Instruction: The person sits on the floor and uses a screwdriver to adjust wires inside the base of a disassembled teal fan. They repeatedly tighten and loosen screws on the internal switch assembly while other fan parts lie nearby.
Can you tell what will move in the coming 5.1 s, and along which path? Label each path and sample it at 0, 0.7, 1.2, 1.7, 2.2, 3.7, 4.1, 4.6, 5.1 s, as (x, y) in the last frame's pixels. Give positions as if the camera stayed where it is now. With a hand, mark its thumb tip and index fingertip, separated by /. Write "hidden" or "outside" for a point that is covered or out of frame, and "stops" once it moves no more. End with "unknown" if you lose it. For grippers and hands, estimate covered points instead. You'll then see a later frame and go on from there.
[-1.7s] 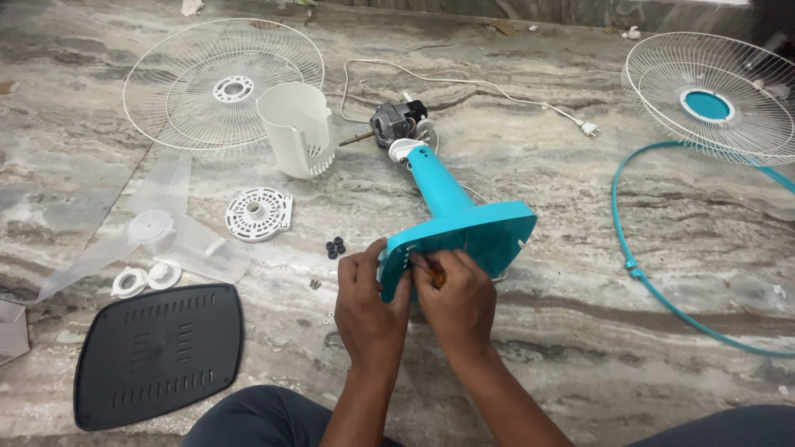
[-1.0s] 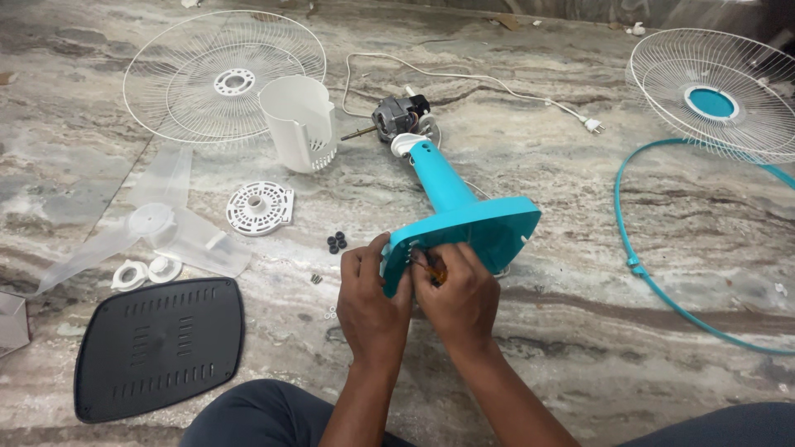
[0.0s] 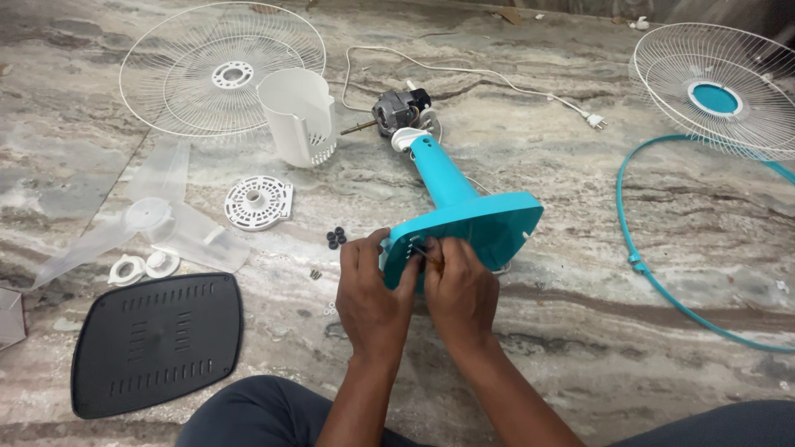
yellow-handled screwdriver: (431, 260) (435, 268) (433, 267) (433, 267) (483, 249) (458, 259) (453, 262) (486, 248) (485, 246)
right hand: (430, 242)/(439, 257) (419, 252)/(432, 255) (421, 249)/(430, 260) (416, 247)/(428, 255) (454, 237)/(455, 244) (421, 251)/(428, 253) (422, 255)/(428, 250) (449, 251)/(445, 246) (434, 252)/(439, 240)

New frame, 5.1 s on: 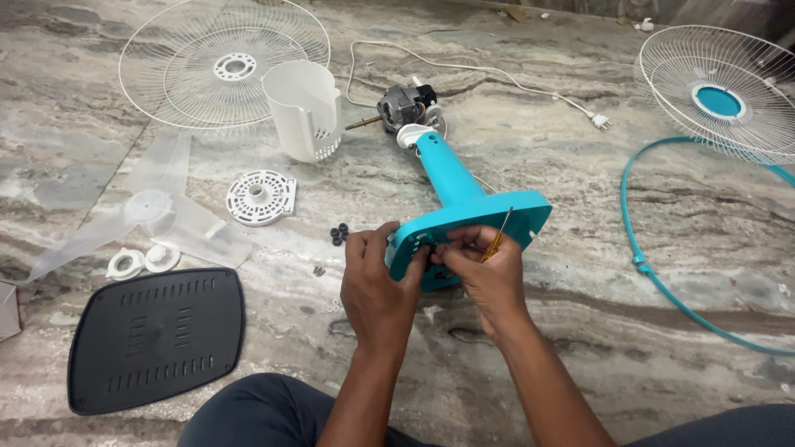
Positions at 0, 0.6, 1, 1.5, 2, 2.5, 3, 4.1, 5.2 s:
yellow-handled screwdriver: (496, 242) (503, 244) (501, 246) (494, 248) (495, 249) (490, 247) (481, 253) (458, 267) (448, 263)
right hand: (444, 247)/(449, 235) (444, 244)/(452, 236) (442, 244)/(450, 237) (432, 247)/(442, 242) (435, 246)/(442, 241) (440, 241)/(456, 216) (438, 242)/(450, 230) (436, 240)/(445, 246) (433, 248)/(446, 253)

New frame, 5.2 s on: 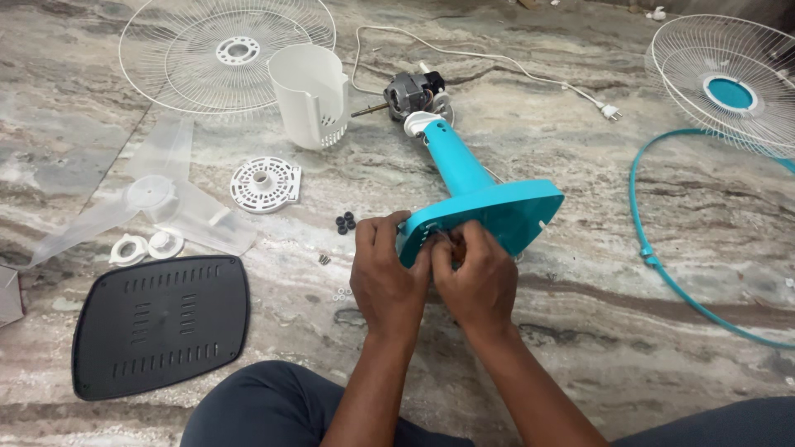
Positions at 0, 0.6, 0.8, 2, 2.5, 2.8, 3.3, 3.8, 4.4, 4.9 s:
yellow-handled screwdriver: (456, 252) (449, 245) (451, 248) (468, 272) (465, 274) (465, 276) (466, 274) (468, 276) (472, 272) (464, 274)
right hand: (441, 237)/(454, 242) (442, 235)/(450, 243) (444, 229)/(449, 249) (467, 287)/(476, 275) (468, 290)/(476, 278) (465, 289)/(473, 275) (467, 281)/(471, 271) (468, 290)/(472, 273) (470, 280)/(482, 267) (460, 285)/(467, 273)

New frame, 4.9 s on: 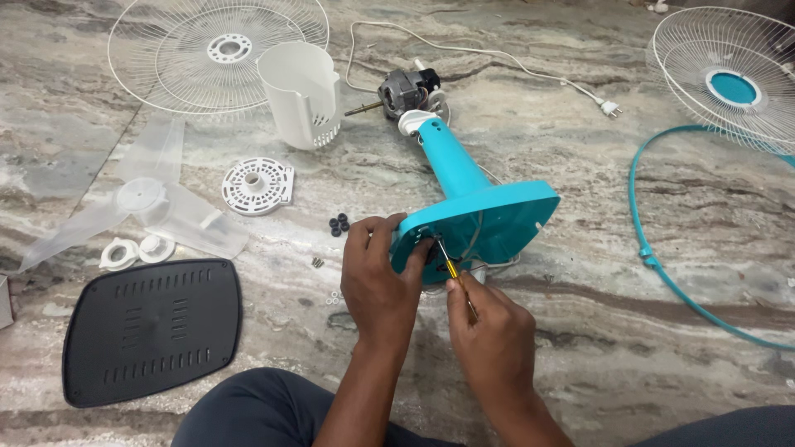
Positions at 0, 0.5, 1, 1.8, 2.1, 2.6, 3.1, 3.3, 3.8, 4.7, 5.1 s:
left hand: (427, 244)/(402, 220) (429, 244)/(404, 217) (429, 244)/(403, 215) (446, 253)/(398, 214) (445, 253)/(401, 209) (447, 255)/(402, 214) (447, 251)/(406, 213) (448, 251)/(406, 212) (447, 250)/(404, 213) (436, 247)/(401, 211) (439, 246)/(403, 209)
right hand: (452, 286)/(460, 273) (459, 287)/(468, 257) (453, 282)/(453, 281) (453, 275)/(463, 268) (447, 303)/(464, 282) (453, 298)/(461, 279) (447, 303)/(459, 281) (452, 297)/(457, 280) (448, 296)/(471, 267) (452, 293)/(465, 282) (452, 291)/(455, 284)

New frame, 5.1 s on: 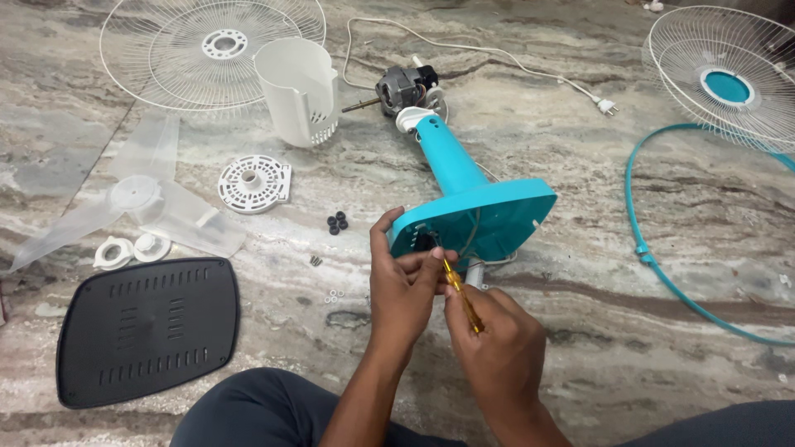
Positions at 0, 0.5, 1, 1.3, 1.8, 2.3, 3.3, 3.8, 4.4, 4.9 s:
yellow-handled screwdriver: (458, 288) (460, 290) (459, 287) (459, 289) (457, 281) (458, 281) (459, 282) (458, 281) (457, 278) (480, 270)
left hand: (440, 249)/(403, 212) (444, 250)/(403, 215) (445, 248)/(405, 214) (440, 248)/(404, 214) (432, 247)/(402, 212) (436, 250)/(399, 216) (443, 252)/(399, 216) (446, 257)/(397, 216) (439, 258)/(402, 220) (422, 256)/(401, 210)
right hand: (453, 295)/(456, 288) (456, 303)/(465, 285) (448, 293)/(470, 276) (457, 299)/(464, 280) (458, 290)/(458, 293) (453, 296)/(467, 284) (454, 293)/(459, 284) (448, 295)/(459, 288) (457, 285)/(453, 291) (482, 281)/(479, 287)

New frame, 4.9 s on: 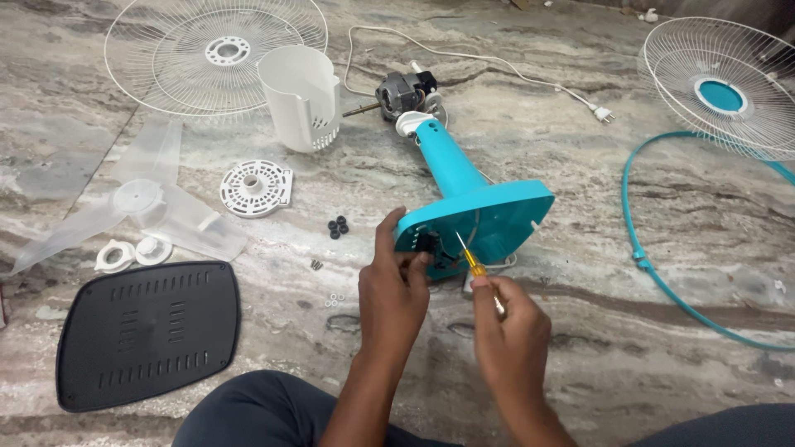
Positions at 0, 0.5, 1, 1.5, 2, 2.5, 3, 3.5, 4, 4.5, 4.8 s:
yellow-handled screwdriver: (478, 271) (494, 261) (598, 260) (549, 274) (545, 267) (491, 276) (461, 284) (455, 277) stops
left hand: (422, 257)/(401, 211) (405, 261)/(393, 279) (413, 284)/(403, 274) (415, 283)/(407, 275) (411, 275)/(415, 259) (406, 261)/(430, 275) (398, 264)/(425, 262) (392, 261)/(418, 261) (394, 263)/(418, 261) (397, 263)/(420, 262) (401, 269)/(422, 260)
right hand: (480, 282)/(478, 287) (499, 280)/(496, 263) (575, 278)/(574, 270) (547, 280)/(550, 270) (538, 269)/(542, 268) (457, 273)/(454, 273) (432, 278)/(429, 269) (428, 274)/(425, 267) stops

